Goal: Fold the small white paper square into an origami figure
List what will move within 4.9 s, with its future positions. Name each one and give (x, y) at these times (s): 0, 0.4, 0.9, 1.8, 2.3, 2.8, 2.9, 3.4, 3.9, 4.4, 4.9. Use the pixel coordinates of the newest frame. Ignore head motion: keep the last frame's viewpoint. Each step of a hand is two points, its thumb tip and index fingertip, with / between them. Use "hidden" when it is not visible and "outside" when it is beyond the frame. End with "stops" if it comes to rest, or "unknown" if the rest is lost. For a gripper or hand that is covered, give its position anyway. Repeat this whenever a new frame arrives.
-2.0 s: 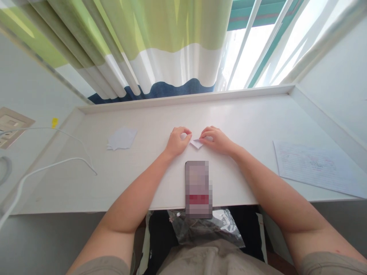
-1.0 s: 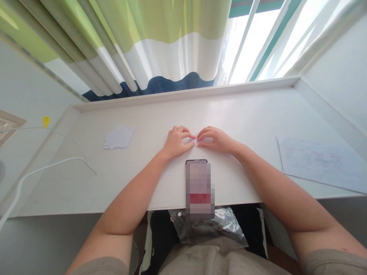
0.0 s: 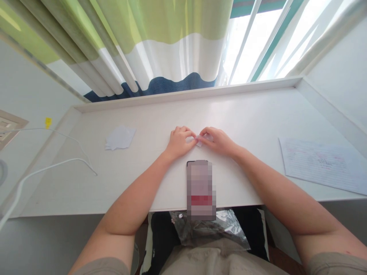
left hand: (197, 139)/(196, 140) (197, 135)/(196, 139) (195, 135)/(195, 134) (192, 136)/(195, 135) (191, 135)/(195, 136) (194, 136)/(194, 138) (194, 136)/(194, 138) (193, 134)/(193, 137) (195, 138)/(196, 137) (197, 135)/(198, 132) (193, 137)/(198, 134)

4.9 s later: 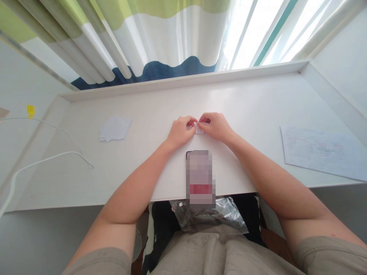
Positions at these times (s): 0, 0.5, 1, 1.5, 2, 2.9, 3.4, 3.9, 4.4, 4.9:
left hand: (193, 127)/(198, 123) (194, 127)/(198, 124) (194, 129)/(199, 132) (194, 129)/(199, 133) (194, 131)/(198, 134) (198, 130)/(197, 135) (197, 130)/(200, 129) (198, 130)/(201, 133) (200, 135)/(199, 136) (199, 134)/(200, 135)
right hand: (201, 124)/(198, 127) (201, 126)/(198, 125) (208, 128)/(199, 133) (205, 133)/(199, 136) (203, 134)/(202, 136) (201, 128)/(203, 127) (206, 130)/(205, 131) (208, 125)/(205, 126) (202, 137)/(203, 137) (203, 134)/(205, 138)

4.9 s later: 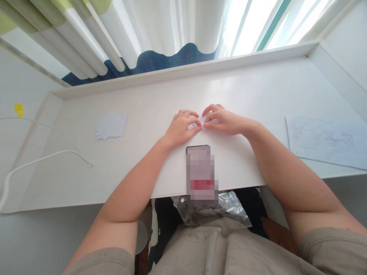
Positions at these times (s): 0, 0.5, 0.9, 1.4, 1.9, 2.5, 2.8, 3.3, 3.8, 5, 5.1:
small folded white paper: (202, 121) (202, 123) (201, 123) (199, 117) (198, 113) (199, 114) (202, 115) (200, 114) (199, 114) (198, 117) (199, 120)
left hand: (199, 128)/(200, 129) (198, 125)/(196, 129) (198, 123)/(195, 124) (199, 126)/(193, 112) (204, 120)/(200, 116) (200, 115)/(198, 122) (199, 116)/(200, 120) (200, 115)/(199, 115) (200, 114)/(197, 121) (206, 119)/(198, 117) (206, 122)/(199, 117)
right hand: (203, 127)/(205, 132) (204, 128)/(208, 129) (204, 129)/(207, 128) (203, 123)/(200, 113) (199, 119)/(200, 114) (198, 113)/(206, 117) (202, 115)/(204, 115) (202, 113)/(203, 118) (201, 113)/(203, 114) (200, 112)/(199, 101) (201, 112)/(196, 104)

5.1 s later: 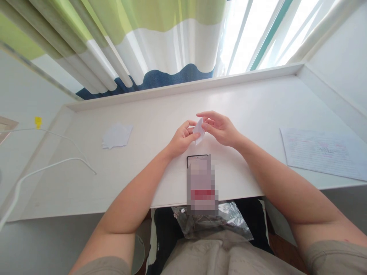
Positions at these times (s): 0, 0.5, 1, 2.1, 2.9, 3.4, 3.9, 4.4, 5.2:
small folded white paper: (198, 131) (201, 137) (201, 129) (205, 124) (204, 122) (204, 122) (204, 122) (201, 125) (198, 125)
left hand: (205, 134)/(198, 128) (204, 134)/(202, 137) (205, 132)/(197, 128) (203, 135)/(196, 139) (202, 129)/(194, 128) (200, 128)/(195, 129) (199, 131)/(193, 123) (204, 129)/(198, 128) (201, 124)/(197, 131)
right hand: (200, 125)/(196, 118) (202, 133)/(199, 130) (203, 125)/(206, 126) (206, 117)/(210, 116) (207, 117)/(209, 115) (206, 115)/(210, 114) (204, 119)/(208, 114) (199, 124)/(202, 118) (196, 124)/(200, 130)

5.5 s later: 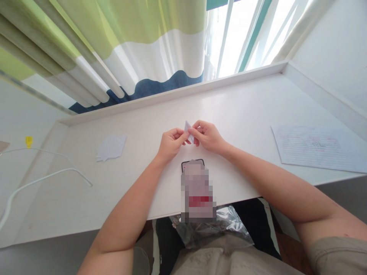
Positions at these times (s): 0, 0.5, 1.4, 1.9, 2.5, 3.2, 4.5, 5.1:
small folded white paper: (189, 131) (193, 138) (193, 134) (197, 135) stops
left hand: (194, 132)/(188, 138) (196, 136)/(190, 140) (190, 139)/(188, 139) (191, 141)/(194, 143) (186, 141)/(192, 137) (193, 143)/(197, 143) stops
right hand: (186, 128)/(193, 134) (187, 129)/(192, 136) (194, 130)/(193, 131) (196, 131)/(195, 134) (199, 128)/(197, 131) (199, 128)/(198, 131) (195, 133)/(191, 132) (199, 134)/(197, 137)

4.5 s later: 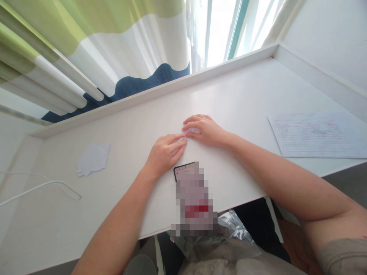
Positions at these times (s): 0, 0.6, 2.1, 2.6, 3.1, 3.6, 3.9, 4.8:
right hand: (186, 133)/(182, 132) (190, 134)/(189, 137) (193, 131)/(193, 107) (190, 126)/(194, 108) (195, 118)/(196, 107) (190, 118)/(193, 108) (190, 124)/(192, 113) (189, 123)/(191, 113)

